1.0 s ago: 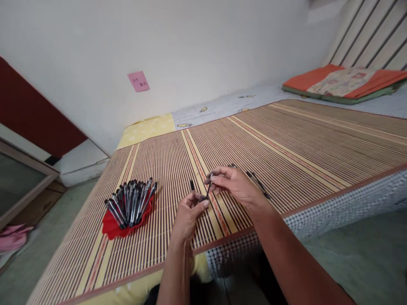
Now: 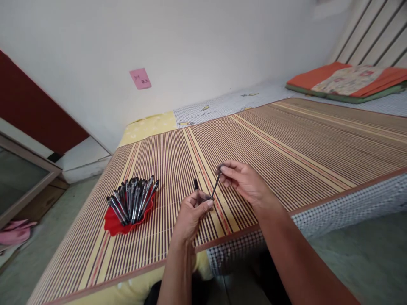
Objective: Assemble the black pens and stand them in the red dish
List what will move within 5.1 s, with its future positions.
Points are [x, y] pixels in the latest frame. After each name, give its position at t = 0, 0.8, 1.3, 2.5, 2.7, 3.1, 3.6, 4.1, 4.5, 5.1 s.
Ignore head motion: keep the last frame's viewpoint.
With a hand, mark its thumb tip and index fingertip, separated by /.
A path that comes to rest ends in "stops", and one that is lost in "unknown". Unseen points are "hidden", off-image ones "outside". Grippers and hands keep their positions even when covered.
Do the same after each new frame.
black pen barrel: [196, 188] [197, 189] [194, 189] [182, 198] [184, 197] [182, 198] [178, 197] [183, 199] [192, 200] [203, 192]
pen refill with metal tip: [216, 186] [215, 187] [214, 190] [208, 193] [209, 192] [207, 190] [206, 188] [205, 190] [209, 197] [212, 200]
left hand: [214, 201]/[208, 200] [213, 202]/[208, 202] [209, 203]/[207, 204] [200, 203]/[201, 203] [201, 204]/[199, 202] [200, 200]/[197, 195] [196, 198]/[194, 196] [201, 201]/[198, 197] [203, 202]/[210, 206] [213, 200]/[215, 205]
right hand: [220, 169]/[220, 169] [221, 173]/[219, 173] [223, 175]/[220, 177] [219, 182]/[214, 186] [220, 183]/[217, 188] [218, 181]/[218, 187] [221, 178]/[217, 181] [220, 184]/[218, 189] [221, 190]/[218, 194] [218, 197]/[217, 201]

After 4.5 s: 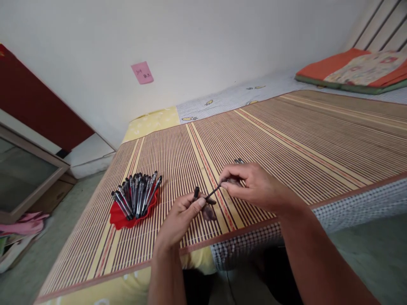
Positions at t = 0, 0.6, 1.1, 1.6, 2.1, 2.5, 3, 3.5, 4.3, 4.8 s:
black pen barrel: [196, 196] [206, 188] [202, 189] [194, 190] [200, 193] [198, 193] [193, 183] stops
pen refill with metal tip: [213, 192] [216, 196] [213, 192] [204, 192] [209, 192] [206, 193] [205, 192] [206, 195] [208, 193] [207, 198]
left hand: [207, 198]/[214, 202] [217, 195]/[219, 201] [216, 191]/[215, 199] [208, 191]/[208, 200] [211, 192]/[210, 201] [208, 191]/[207, 200] [206, 190]/[205, 192] [209, 192]/[208, 193] [209, 190]/[205, 189] [208, 189]/[206, 188]
right hand: [226, 185]/[222, 190] [223, 192]/[222, 197] [223, 191]/[222, 195] [227, 174]/[225, 177] [217, 189]/[216, 192] [226, 177]/[224, 179] [211, 175]/[217, 177] [214, 179]/[210, 179] [217, 181]/[212, 186] [215, 185]/[209, 192]

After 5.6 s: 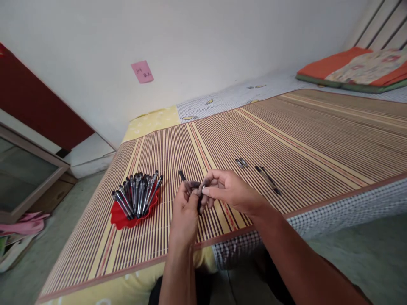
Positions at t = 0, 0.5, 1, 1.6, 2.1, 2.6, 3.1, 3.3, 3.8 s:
black pen barrel: [184, 180] [193, 184] [204, 186] [213, 189] [211, 192] [216, 195] stops
pen refill with metal tip: [200, 199] [213, 187] [233, 163] [240, 158] [241, 161] [220, 180] hidden hidden hidden
left hand: [201, 187]/[200, 185] [211, 193]/[209, 196] [207, 187]/[217, 190] [214, 191]/[222, 187] [219, 192]/[225, 189] [219, 192]/[225, 190] stops
right hand: [201, 191]/[205, 187] [223, 171]/[220, 169] [245, 149]/[246, 148] [260, 141]/[261, 141] [257, 144]/[258, 144] [222, 178]/[219, 175] [223, 171]/[217, 173] [224, 175]/[220, 172] [221, 175]/[224, 175]

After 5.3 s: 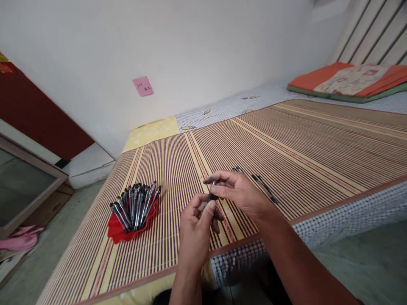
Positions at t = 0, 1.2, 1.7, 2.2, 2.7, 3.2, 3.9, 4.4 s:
black pen barrel: [211, 204] [200, 195] [191, 208] [190, 209] [202, 203] [210, 201] [207, 200] [204, 193]
clear and black pen cap: [235, 169] [235, 169] [235, 169] [227, 180] [222, 167] [219, 173] [208, 182] [200, 177]
left hand: [215, 199]/[216, 201] [204, 195]/[202, 192] [195, 195]/[191, 194] [193, 196]/[191, 193] [205, 197]/[206, 197] [212, 200]/[215, 198] [211, 200]/[206, 193] [206, 206]/[208, 209]
right hand: [209, 189]/[206, 184] [203, 185]/[199, 182] [233, 181]/[234, 178] [233, 185]/[230, 184] [222, 171]/[221, 168] [217, 178]/[218, 176] [207, 188]/[211, 189] [203, 190]/[204, 188]

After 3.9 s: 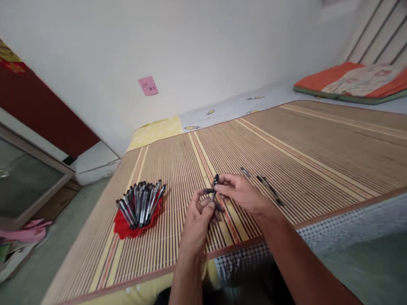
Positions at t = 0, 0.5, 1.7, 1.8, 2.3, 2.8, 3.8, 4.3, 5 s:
black pen barrel: [213, 200] [209, 192] hidden hidden hidden hidden hidden hidden hidden
clear and black pen cap: [216, 181] [207, 177] hidden hidden hidden hidden hidden hidden hidden
black pen barrel: [270, 191] [270, 191] [270, 191] [270, 191] [267, 184] [202, 200] [201, 198] [194, 199] [203, 197]
pen refill with metal tip: [273, 189] [273, 189] [273, 189] [273, 189] [273, 189] [273, 189] [239, 179] [209, 190] [222, 191]
left hand: [216, 199]/[211, 193] [211, 206]/[213, 208] [199, 203]/[196, 201] [192, 202]/[189, 199] [189, 200]/[187, 198] [212, 199]/[215, 196] [214, 203]/[213, 200] [211, 206]/[208, 205] [208, 199]/[214, 201]
right hand: [213, 187]/[217, 189] [209, 189]/[209, 187] [278, 175]/[276, 178] [276, 179]/[276, 183] [269, 188]/[270, 189] [211, 208]/[208, 209] [239, 186]/[241, 188] [211, 191]/[211, 190] [224, 175]/[224, 177]

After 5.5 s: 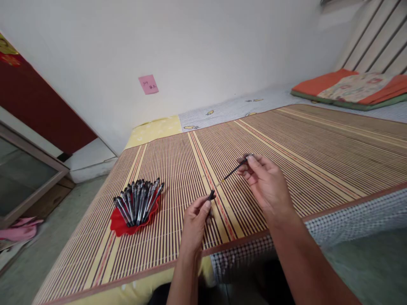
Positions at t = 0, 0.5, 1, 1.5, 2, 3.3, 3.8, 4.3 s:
black pen barrel: [209, 199] [210, 200] [210, 202] [208, 207] [208, 207] [209, 201] [203, 202] [202, 201]
pen refill with metal tip: [231, 173] [230, 176] [216, 189] hidden hidden hidden hidden hidden
left hand: [213, 201]/[214, 196] [212, 203]/[214, 198] [210, 201]/[212, 196] [211, 201]/[211, 201] [211, 200]/[211, 201] [212, 201]/[211, 199] [209, 202]/[205, 197] [204, 198]/[203, 198]
right hand: [248, 156]/[247, 159] [244, 158]/[244, 159] [217, 184]/[213, 183] [213, 183]/[214, 188] [214, 182]/[215, 187] [212, 186]/[214, 189] [210, 182]/[210, 188] [240, 180]/[239, 181]

